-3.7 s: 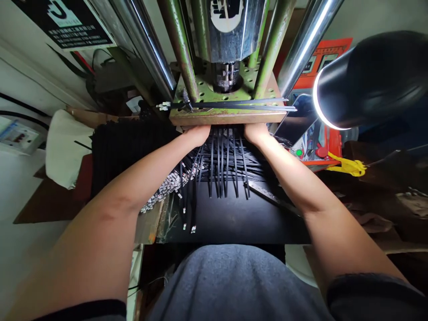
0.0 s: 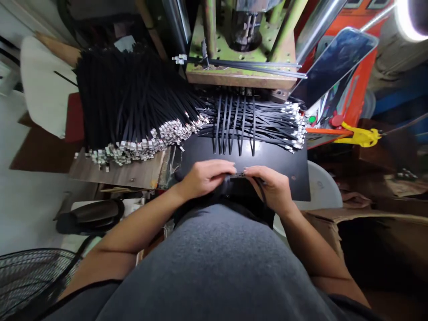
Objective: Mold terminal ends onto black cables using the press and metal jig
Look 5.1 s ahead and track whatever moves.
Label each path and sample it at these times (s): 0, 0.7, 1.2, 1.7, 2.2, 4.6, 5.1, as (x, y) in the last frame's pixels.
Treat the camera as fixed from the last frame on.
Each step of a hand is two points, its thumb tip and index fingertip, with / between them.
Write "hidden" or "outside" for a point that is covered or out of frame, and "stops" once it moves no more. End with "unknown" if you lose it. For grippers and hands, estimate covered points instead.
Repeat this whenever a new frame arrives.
bunch of black cables: (242, 189) (228, 195) (226, 196) (239, 194) (235, 193) (236, 189) (236, 189)
left hand: (220, 170)/(230, 169) (234, 180)/(238, 179) (220, 178)/(228, 179) (223, 177)/(230, 177) (216, 176)/(223, 180) (224, 79)/(222, 72) (224, 73)/(220, 66)
right hand: (251, 175)/(246, 176) (223, 145)/(218, 142) (274, 144)/(269, 145) (255, 176)/(251, 178) (249, 165)/(241, 169) unknown

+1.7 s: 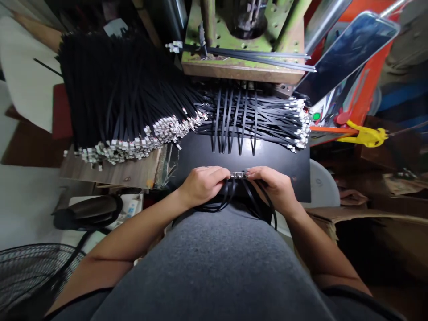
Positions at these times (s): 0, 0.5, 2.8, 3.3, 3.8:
slotted metal jig bar: hidden hidden hidden (239, 73) (246, 101)
bunch of black cables: (233, 122) (233, 122) (231, 121) (232, 119) (228, 137)
left hand: (221, 179)/(229, 179) (214, 177)/(222, 182) (224, 72)/(222, 64) (224, 66)/(220, 57) unknown
right hand: (255, 179)/(251, 180) (249, 167)/(240, 171) unknown

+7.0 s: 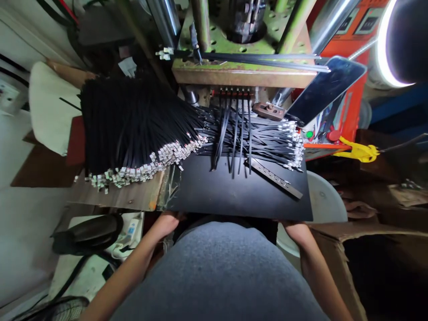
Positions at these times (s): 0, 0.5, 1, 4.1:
slotted metal jig bar: (276, 178) (276, 178) (265, 175) (236, 193)

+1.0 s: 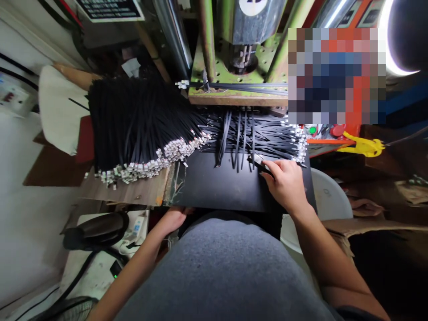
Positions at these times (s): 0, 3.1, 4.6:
slotted metal jig bar: (269, 171) (235, 191) (239, 190)
bunch of black cables: hidden (251, 219) (238, 214)
right hand: (269, 173)/(268, 164) (237, 200)/(231, 199) (249, 199)/(244, 202)

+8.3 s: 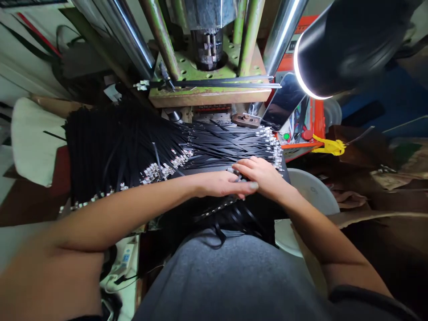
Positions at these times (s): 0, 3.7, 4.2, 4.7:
slotted metal jig bar: (241, 174) (253, 176) stops
right hand: (253, 174)/(239, 167) (258, 229)/(257, 229) (212, 188)/(210, 189) (290, 183)/(284, 182)

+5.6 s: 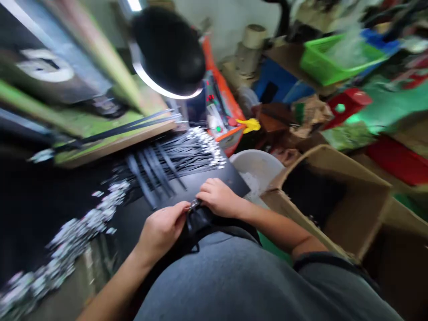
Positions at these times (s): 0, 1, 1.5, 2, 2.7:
slotted metal jig bar: (194, 204) (174, 225) (174, 225) (171, 227) (176, 221)
bunch of black cables: (197, 226) (179, 252) (179, 252) (191, 241) (186, 239)
left hand: (187, 212)/(192, 206) (139, 240)/(146, 226) outside (135, 250)/(146, 243) (170, 231)/(172, 231)
right hand: (201, 201)/(201, 198) (186, 191)/(188, 193) unknown

